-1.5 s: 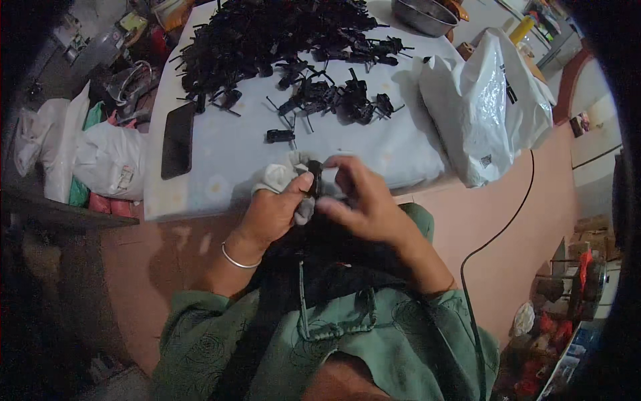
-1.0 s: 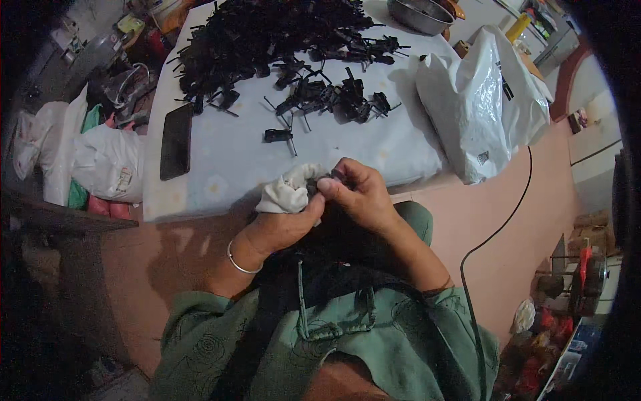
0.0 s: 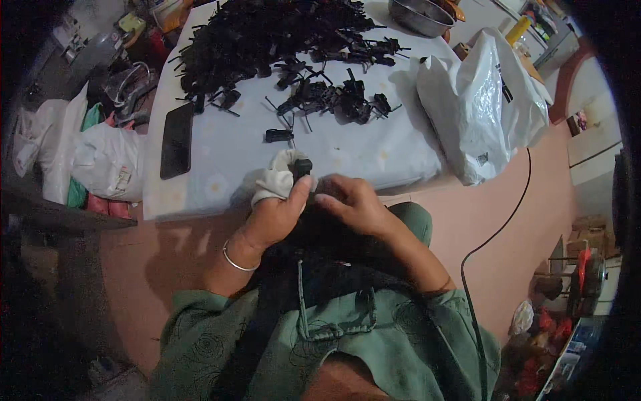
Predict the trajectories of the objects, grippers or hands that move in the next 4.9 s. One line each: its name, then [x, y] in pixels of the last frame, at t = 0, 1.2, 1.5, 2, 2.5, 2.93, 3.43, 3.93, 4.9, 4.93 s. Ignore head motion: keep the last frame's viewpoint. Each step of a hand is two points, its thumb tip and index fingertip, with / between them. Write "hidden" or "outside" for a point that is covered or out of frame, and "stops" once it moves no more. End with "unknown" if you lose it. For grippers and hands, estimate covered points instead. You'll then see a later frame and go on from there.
white cloth: [277, 178] [273, 200] [241, 184] [273, 186] [285, 183] [290, 191] [280, 175] [280, 183] [293, 195] [294, 195]
black plastic part with stems: [278, 135] [278, 135] [296, 162] [316, 185] [318, 167] [320, 174] [305, 165] [306, 178] [322, 187] [323, 187]
left hand: [311, 181]/[307, 159] [305, 202]/[304, 186] [271, 183]/[275, 165] [313, 199]/[322, 188] [313, 178]/[316, 168] [316, 186]/[319, 169] [308, 177]/[308, 162] [307, 186]/[314, 177] [314, 195]/[324, 179] [317, 200]/[328, 184]
right hand: [327, 186]/[325, 186] [304, 157]/[319, 156] [327, 161]/[334, 161] [327, 187]/[329, 187] [320, 176]/[333, 180] [319, 179]/[320, 193] [326, 187]/[328, 188] [336, 201]/[339, 197] [322, 202]/[335, 199] [322, 197]/[336, 197]

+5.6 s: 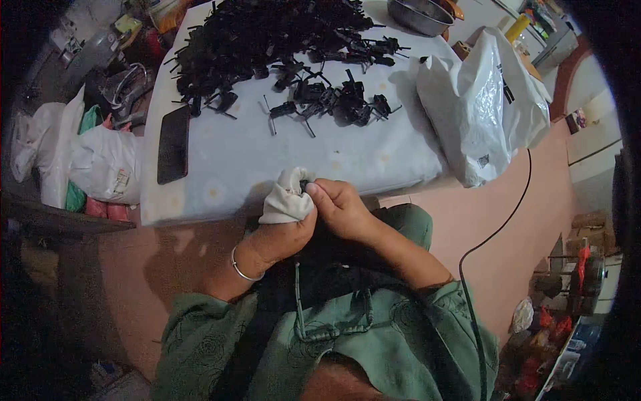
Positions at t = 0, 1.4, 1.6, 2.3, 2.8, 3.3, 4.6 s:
white cloth: [286, 198] [283, 190] [286, 194] [286, 182] [293, 190] [288, 195] [289, 180]
black plastic part with stems: [311, 110] [316, 174] [314, 176] [310, 176] [317, 180] [321, 189] hidden
left hand: [310, 198]/[310, 183] [312, 187]/[312, 171] [311, 187]/[313, 169] [309, 189]/[313, 172] [315, 197]/[319, 183] [324, 197]/[326, 181] [316, 184]/[317, 164]
right hand: [307, 188]/[313, 203] [317, 181]/[325, 191] [314, 175]/[315, 192] [325, 190]/[326, 185] [320, 186]/[329, 198] [352, 137]/[365, 138] [324, 178]/[335, 176]

